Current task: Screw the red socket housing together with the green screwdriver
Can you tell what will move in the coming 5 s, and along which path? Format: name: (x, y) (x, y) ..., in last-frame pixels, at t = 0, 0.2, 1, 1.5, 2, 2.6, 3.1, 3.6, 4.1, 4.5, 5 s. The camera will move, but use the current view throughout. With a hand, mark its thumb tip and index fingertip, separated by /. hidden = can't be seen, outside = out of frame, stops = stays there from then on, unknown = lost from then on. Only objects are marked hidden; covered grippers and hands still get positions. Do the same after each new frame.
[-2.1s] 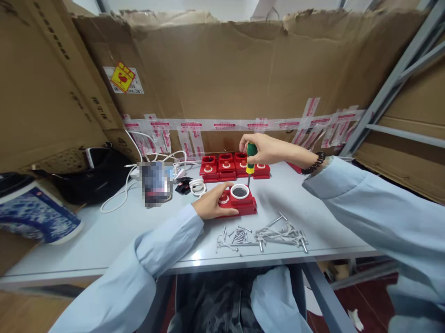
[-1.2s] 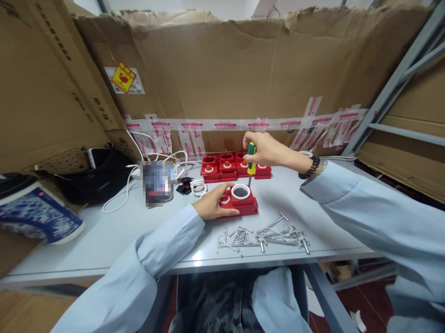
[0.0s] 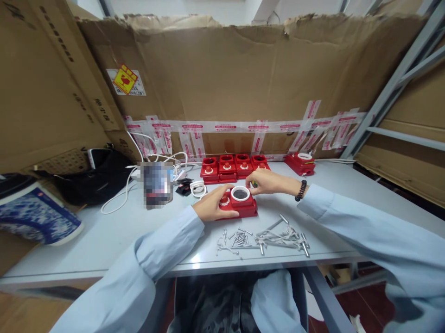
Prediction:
green and yellow screwdriver: (254, 184) (254, 183) (268, 188) (235, 180) (233, 182) (232, 183) (236, 184) (232, 183) (229, 183) stops
white plastic ring: (241, 193) (241, 193) (241, 193) (247, 192) stops
black round insert: (241, 194) (241, 194) (241, 194) hidden hidden (249, 191) stops
right hand: (250, 193)/(249, 192) (254, 186)/(251, 186) (247, 173)/(244, 164) (232, 150)/(233, 147) (233, 153)/(234, 151) (219, 166)/(228, 166) (231, 182)/(234, 173) (222, 179)/(227, 165) (223, 175)/(221, 169) (227, 178)/(220, 172) (225, 178)/(224, 174)

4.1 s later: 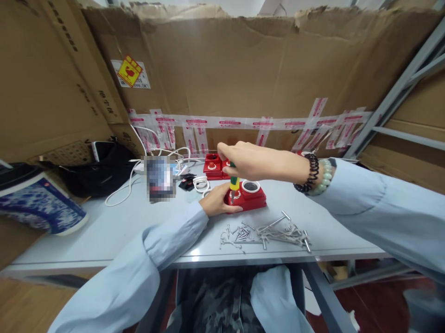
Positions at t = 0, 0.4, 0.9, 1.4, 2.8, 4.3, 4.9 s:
green and yellow screwdriver: (234, 179) (235, 178) (233, 176) (234, 177) (237, 176) (237, 175) (273, 164)
left hand: (243, 209)/(241, 189) (242, 209)/(241, 190) (242, 209)/(241, 187) (242, 209)/(242, 188) (244, 209)/(242, 187) (235, 201)/(232, 203) (248, 236)/(243, 231)
right hand: (229, 170)/(226, 164) (233, 173)/(226, 167) (231, 174)/(230, 169) (233, 177)/(226, 169) (238, 173)/(227, 156) (236, 172)/(228, 162) (269, 149)/(274, 143)

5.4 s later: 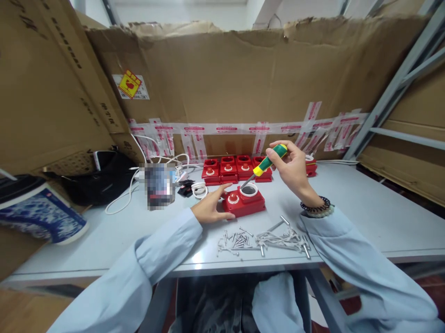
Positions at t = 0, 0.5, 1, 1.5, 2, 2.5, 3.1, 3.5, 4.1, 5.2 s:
green and yellow screwdriver: (264, 166) (251, 174) (249, 176) (233, 179) (235, 188) (236, 187) (238, 187) (233, 186) (236, 188) (237, 183)
left hand: (234, 217)/(232, 185) (242, 211)/(232, 206) (242, 210)/(237, 200) (244, 212)/(247, 183) (242, 215)/(246, 188) stops
right hand: (267, 150)/(271, 146) (248, 166)/(252, 159) (242, 168)/(246, 161) (224, 170)/(230, 167) (223, 172)/(232, 171) (229, 179)/(225, 173) (224, 172)/(227, 162) (230, 183)/(219, 177) (225, 177)/(228, 168) (233, 187)/(216, 168)

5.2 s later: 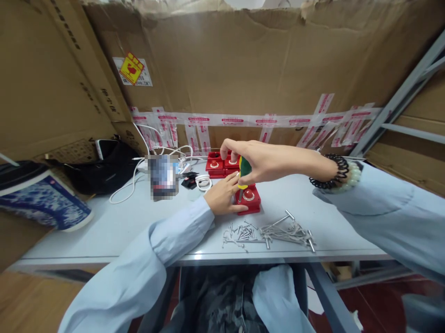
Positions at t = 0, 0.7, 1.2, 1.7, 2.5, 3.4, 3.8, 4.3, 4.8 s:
green and yellow screwdriver: (244, 176) (247, 179) (243, 172) (241, 169) (239, 167) (243, 166) (246, 169) (264, 157) (294, 144)
left hand: (247, 209)/(250, 182) (246, 209)/(249, 182) (247, 210)/(249, 180) (249, 184)/(241, 175) (250, 184)/(243, 167) (246, 185)/(245, 177) (244, 203)/(241, 196) (244, 194)/(236, 196) (251, 231)/(247, 224)
right hand: (240, 180)/(223, 161) (241, 183)/(223, 165) (240, 165)/(234, 149) (234, 166)/(238, 152) (239, 171)/(236, 151) (243, 172)/(239, 144) (242, 172)/(242, 148) (258, 159)/(267, 135) (289, 139)/(302, 124)

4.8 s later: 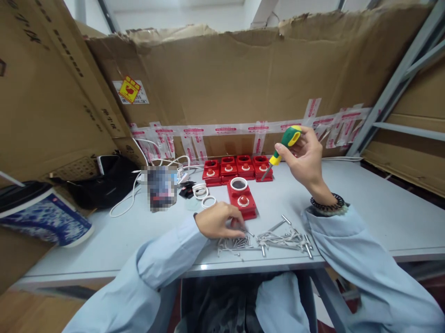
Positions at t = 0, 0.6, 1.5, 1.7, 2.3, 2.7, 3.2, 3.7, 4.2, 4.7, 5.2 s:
green and yellow screwdriver: (282, 150) (268, 165) (281, 164) (281, 163) (279, 165) (277, 165) (276, 165) (276, 166) (275, 167) (262, 176) (266, 190)
red socket housing cover: (241, 197) (242, 195) (259, 160) (260, 159) (257, 160) (256, 161) (255, 162) (255, 163) (253, 166) (243, 183) (244, 192)
white plastic ring: (238, 184) (238, 183) (256, 144) (257, 143) (254, 146) (253, 148) (252, 149) (251, 150) (248, 153) (231, 176) (235, 179)
black round insert: (238, 185) (238, 183) (239, 188) (234, 183) (187, 189) (184, 185) (185, 187) stops
left hand: (247, 238)/(243, 231) (241, 190)/(239, 176) (246, 190)/(247, 186) (241, 183)/(242, 180) (197, 194)/(198, 192) (194, 183)/(195, 181) (192, 185)/(193, 186) (188, 177)/(191, 176) (197, 211)/(195, 204) (235, 186)/(234, 165) (241, 189)/(240, 168)
right hand: (277, 145)/(288, 131) (258, 166)/(259, 159) (264, 157)/(273, 160) (264, 157)/(273, 161) (263, 159)/(271, 162) (262, 159)/(271, 162) (261, 160)/(270, 163) (260, 161)/(269, 164) (259, 163)/(267, 165) (246, 181)/(251, 177) (246, 175)/(247, 181)

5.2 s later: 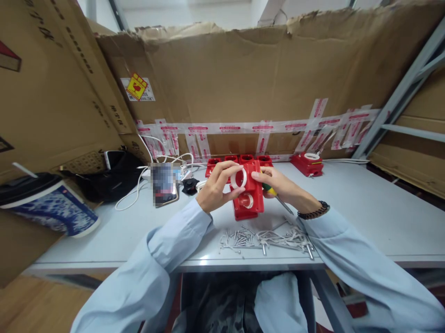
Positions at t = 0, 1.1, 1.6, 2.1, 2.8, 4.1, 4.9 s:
green and yellow screwdriver: (269, 190) (255, 184) (263, 184) (255, 192) (261, 185) (267, 198) (258, 186)
red socket housing cover: (247, 190) (239, 186) (246, 176) (237, 189) (244, 176) (247, 189) (242, 196)
white plastic ring: (238, 178) (230, 182) (236, 175) (227, 189) (234, 176) (231, 181) (225, 187)
left hand: (244, 187)/(244, 166) (232, 165)/(235, 183) (238, 189)/(239, 164) (231, 170)/(234, 183) (234, 185)/(236, 167) (244, 190)/(244, 166) (234, 191)/(231, 184)
right hand: (249, 173)/(250, 180) (247, 192)/(237, 172) (244, 197)/(248, 158) (248, 196)/(237, 173) (244, 199)/(247, 160) (247, 172)/(243, 184) (247, 194)/(256, 189)

